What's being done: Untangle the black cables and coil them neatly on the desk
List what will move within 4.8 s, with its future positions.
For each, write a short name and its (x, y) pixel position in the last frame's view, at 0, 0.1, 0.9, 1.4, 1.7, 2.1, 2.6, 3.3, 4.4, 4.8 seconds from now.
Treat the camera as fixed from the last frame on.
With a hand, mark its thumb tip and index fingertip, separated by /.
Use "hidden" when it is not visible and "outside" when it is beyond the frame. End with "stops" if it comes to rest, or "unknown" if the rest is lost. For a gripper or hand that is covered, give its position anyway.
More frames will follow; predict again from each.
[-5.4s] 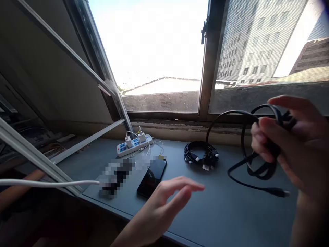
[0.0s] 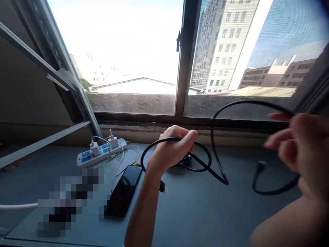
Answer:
black HDMI cable: (216, 148) (208, 155) (226, 160) (224, 135) (220, 134) (240, 143) (270, 134) (209, 120) (199, 131) (195, 134)
left hand: (195, 133)/(191, 155) (203, 131)/(194, 153) (221, 153)/(215, 110) (200, 117)/(180, 142) (202, 124)/(185, 143) (205, 135)/(207, 148) (228, 148)/(232, 173) (193, 117)/(189, 114) (191, 120)/(179, 119) (193, 129)/(200, 125)

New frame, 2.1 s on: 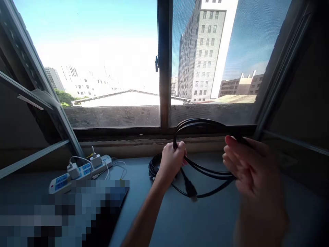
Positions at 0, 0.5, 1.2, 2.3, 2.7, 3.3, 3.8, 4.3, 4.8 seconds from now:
black HDMI cable: (208, 151) (226, 142) (184, 132) (179, 143) (176, 145) (166, 138) (165, 143) (168, 141) (165, 146)
left hand: (184, 145)/(186, 158) (201, 156)/(207, 180) (170, 131)/(168, 128) (171, 133)/(161, 133) (172, 142)/(178, 137) (153, 137)/(150, 139) (152, 137)/(147, 139) (158, 139)/(152, 137) (155, 135)/(153, 133)
right hand: (226, 140)/(239, 169) (259, 163)/(274, 203) (200, 124)/(206, 136) (191, 127)/(189, 123) (184, 132)/(185, 126) (180, 133)/(180, 134) (181, 141)/(173, 151) (186, 138)/(184, 126) (182, 140)/(178, 131)

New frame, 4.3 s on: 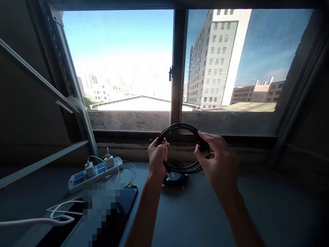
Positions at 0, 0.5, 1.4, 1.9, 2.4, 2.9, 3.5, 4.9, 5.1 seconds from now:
black HDMI cable: (181, 148) (177, 152) (186, 156) (185, 161) (175, 165) (181, 150) (184, 146) (174, 170) (174, 170)
left hand: (171, 144)/(166, 142) (168, 140)/(165, 139) (175, 137)/(176, 150) (181, 152)/(178, 149) (170, 160)/(168, 159) (171, 133)/(162, 150) (167, 130)/(165, 149) unknown
right hand: (200, 146)/(198, 133) (195, 147)/(190, 138) (190, 146)/(193, 136) (192, 143)/(190, 139) (182, 161)/(181, 157) (190, 141)/(196, 130) (193, 138)/(198, 128) (180, 163)/(180, 159) (179, 165)/(180, 160)

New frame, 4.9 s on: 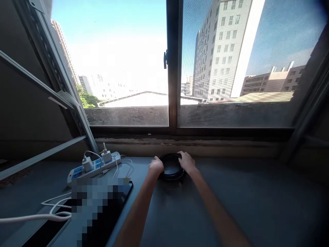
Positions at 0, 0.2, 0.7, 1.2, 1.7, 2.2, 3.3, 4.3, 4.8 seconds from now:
black HDMI cable: (171, 165) (171, 165) (169, 164) (168, 166) (168, 168) (172, 165) (172, 166) (174, 164) (179, 172)
right hand: (177, 158)/(178, 154) (177, 160)/(178, 155) (179, 161)/(180, 154) (179, 163)/(179, 157) (179, 169)/(177, 160) (192, 163)/(190, 158) (185, 167)/(188, 158) (189, 163)/(189, 163) (195, 162)/(196, 162)

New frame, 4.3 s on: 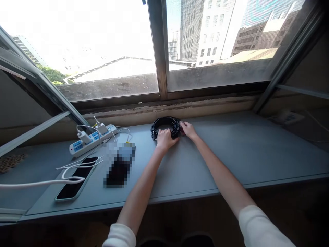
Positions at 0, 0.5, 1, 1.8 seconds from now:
black HDMI cable: (167, 126) (172, 131) (170, 130) (150, 109)
left hand: (179, 138)/(171, 134) (183, 142)/(176, 141) (180, 133)/(179, 138) (152, 112)/(154, 122)
right hand: (179, 123)/(180, 124) (184, 122)/(186, 122) (185, 124)/(187, 125) (182, 128)/(184, 125)

